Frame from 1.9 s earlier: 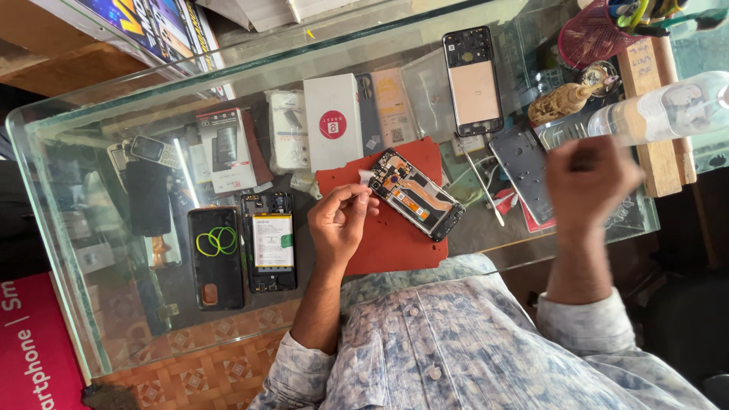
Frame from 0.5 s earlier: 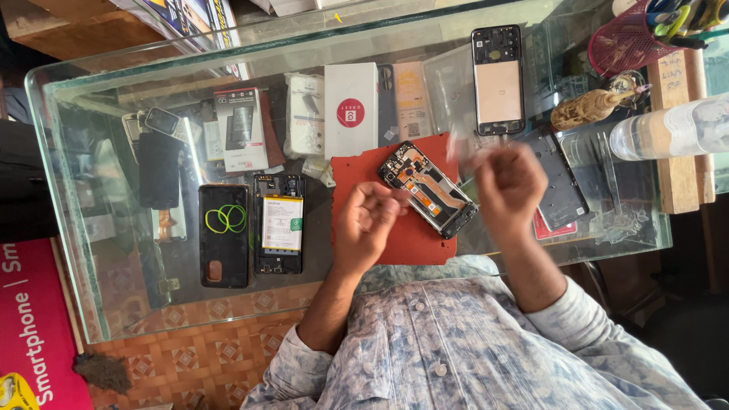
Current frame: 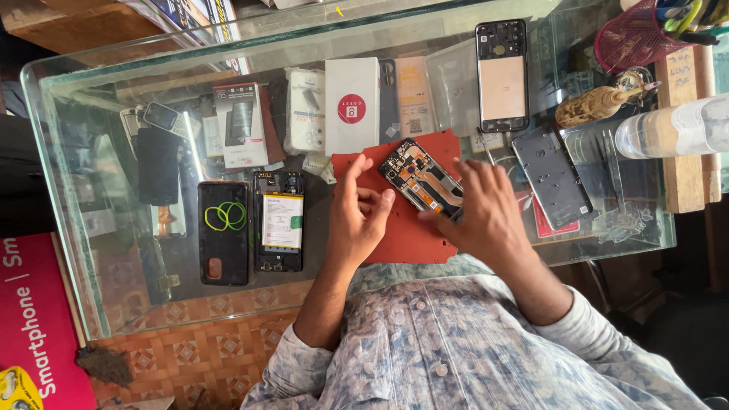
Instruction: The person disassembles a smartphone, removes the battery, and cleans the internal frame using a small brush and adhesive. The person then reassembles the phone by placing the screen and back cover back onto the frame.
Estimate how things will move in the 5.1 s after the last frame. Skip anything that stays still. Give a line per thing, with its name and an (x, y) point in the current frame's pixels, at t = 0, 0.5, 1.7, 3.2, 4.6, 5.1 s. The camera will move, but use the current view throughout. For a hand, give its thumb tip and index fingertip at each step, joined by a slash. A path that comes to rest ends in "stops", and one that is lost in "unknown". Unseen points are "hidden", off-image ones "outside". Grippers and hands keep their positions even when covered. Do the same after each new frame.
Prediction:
opened smartphone frame: (426, 182) (426, 184) (399, 200) (386, 196) (414, 184) (406, 184)
left hand: (392, 191)/(363, 156) (380, 184)/(370, 154) (363, 186)/(410, 176) (362, 187)/(388, 156) (388, 213)/(391, 171) (375, 205)/(386, 178)
right hand: (429, 212)/(458, 162) (424, 217)/(449, 164) (427, 224)/(418, 213) (415, 257)/(409, 221) (449, 234)/(441, 202) (437, 232)/(438, 211)

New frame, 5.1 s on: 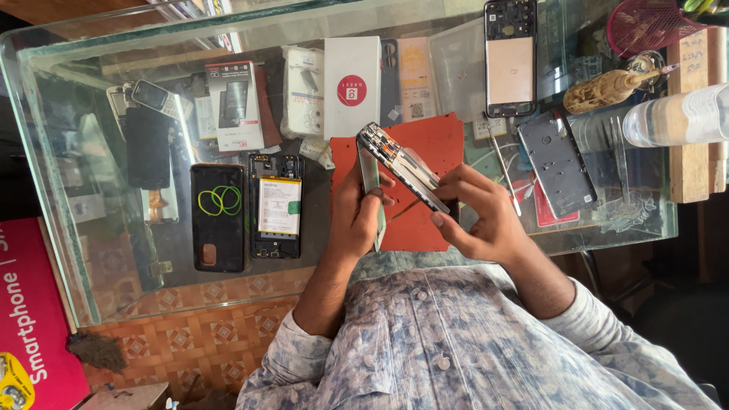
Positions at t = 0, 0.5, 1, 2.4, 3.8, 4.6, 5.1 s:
opened smartphone frame: (406, 170) (405, 168) (453, 156) (415, 147) (391, 183) stops
green-backed phone screen: (371, 194) (369, 189) (382, 210) (297, 120) stops
small crusty nozzle bottle: (600, 90) (600, 90) (600, 90) (600, 90) (457, 156) (448, 164) (448, 162)
left hand: (373, 192)/(385, 164) (368, 187)/(385, 159) (369, 208)/(410, 191) (270, 110)/(249, 81) (384, 146)/(380, 152) stops
right hand: (437, 219)/(438, 198) (432, 214)/(451, 183) (515, 143)/(483, 148) (450, 173)/(436, 159) (452, 164)/(464, 125) (437, 169)/(449, 138) (437, 169)/(450, 137)

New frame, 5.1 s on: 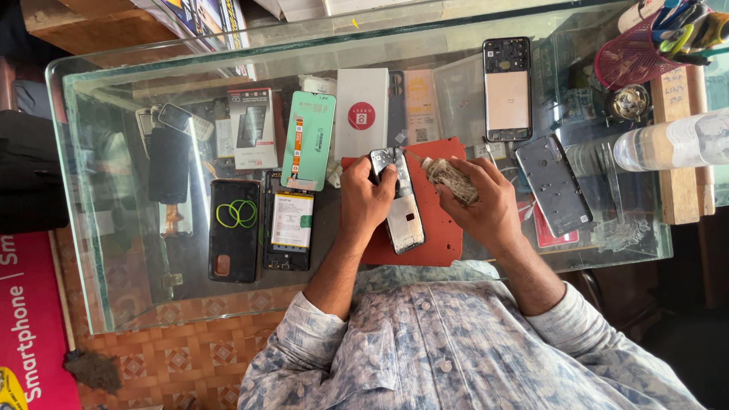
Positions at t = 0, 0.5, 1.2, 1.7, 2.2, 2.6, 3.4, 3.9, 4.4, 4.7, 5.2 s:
opened smartphone frame: (398, 200) (398, 201) (387, 178) (384, 175) (383, 174) (381, 184) (403, 220) (399, 216) (398, 206) stops
small crusty nozzle bottle: (451, 180) (454, 181) (482, 226) (470, 249) (487, 230) (493, 236) (494, 222) (557, 131) (562, 93) stops
left hand: (392, 165)/(387, 173) (392, 165)/(388, 172) (376, 158)/(373, 151) (371, 157)/(367, 145) (370, 155)/(366, 145) (367, 154)/(365, 158) (404, 184)/(405, 186) (400, 182)/(397, 185) (397, 173)/(395, 176) stops
right hand: (441, 188)/(452, 159) (442, 189)/(454, 160) (470, 233)/(482, 204) (461, 257)/(465, 231) (476, 236)/(488, 212) (485, 241)/(492, 214) (486, 229)/(492, 201) (551, 148)/(584, 124) (584, 101)/(610, 78) (608, 123)/(626, 116) (595, 115)/(612, 126)

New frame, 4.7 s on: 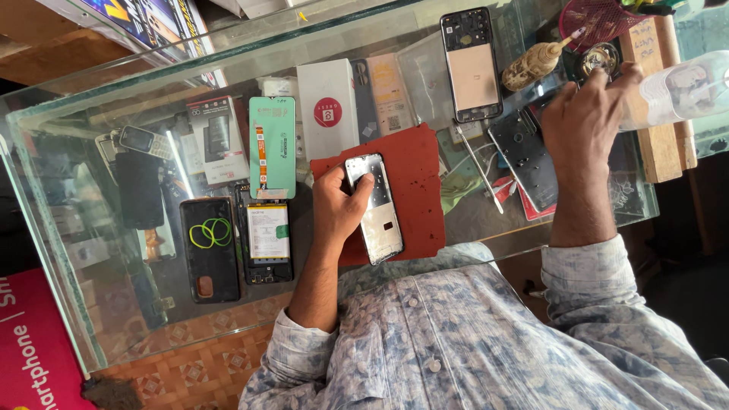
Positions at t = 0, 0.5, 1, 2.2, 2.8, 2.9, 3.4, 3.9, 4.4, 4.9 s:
small thin scraping tool: hidden hidden hidden hidden hidden hidden hidden hidden (400, 233) (391, 201)
left hand: (369, 175)/(368, 177) (368, 176)/(366, 178) (370, 178)/(363, 184) (369, 167)/(361, 177) (369, 167)/(363, 175) (369, 166)/(364, 172) (369, 168)/(361, 175) (364, 165)/(362, 169) (363, 162)/(351, 133) (363, 157)/(357, 131)
right hand: (580, 92)/(598, 82) (567, 85)/(586, 93) (575, 79)/(590, 91) (385, 159)/(387, 153) (387, 160)/(387, 154) (387, 160)/(387, 154) (390, 171)/(395, 167) (402, 213)/(404, 207) (410, 242)/(410, 235) (399, 207)/(401, 201)

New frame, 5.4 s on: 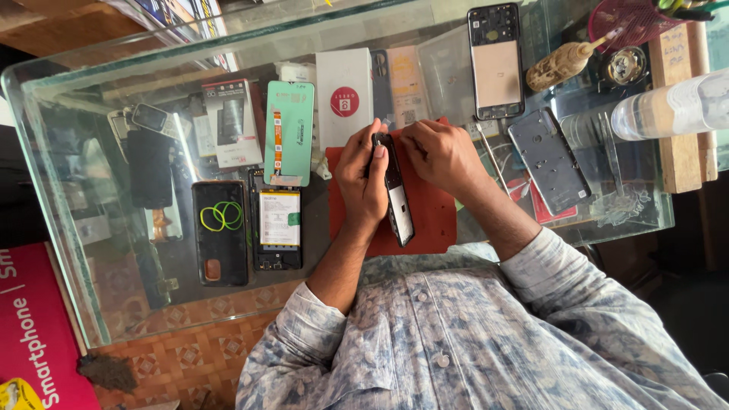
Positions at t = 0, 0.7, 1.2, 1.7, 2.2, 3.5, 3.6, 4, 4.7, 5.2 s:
small thin scraping tool: (396, 136) (401, 158) (417, 227) (403, 164) (397, 139) (394, 134) (394, 134) (398, 138) (418, 205) (422, 227)
right hand: (405, 141)/(406, 136) (409, 164)/(411, 158) (428, 235)/(428, 230) (412, 171)/(413, 163) (404, 144)/(412, 143) (404, 138)/(404, 135) (403, 140)/(405, 139) (403, 146)/(407, 143) (426, 216)/(430, 209) (433, 235)/(434, 231)

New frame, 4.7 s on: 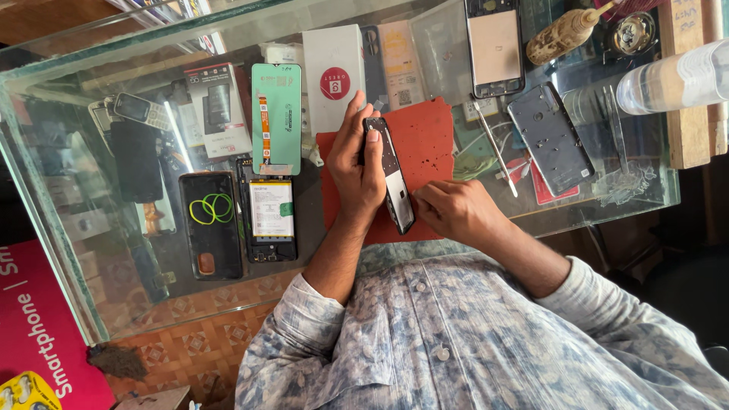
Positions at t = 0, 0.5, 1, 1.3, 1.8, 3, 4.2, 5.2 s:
small thin scraping tool: (411, 195) (416, 217) (413, 201) (410, 190) (404, 155) (388, 117) (412, 190) (405, 162)
right hand: (420, 205)/(424, 199) (427, 225)/(429, 221) (423, 210)/(424, 205) (421, 198)/(420, 191) (413, 157)/(413, 149) (396, 126)/(393, 117) (418, 199)/(424, 195) (415, 172)/(414, 165)

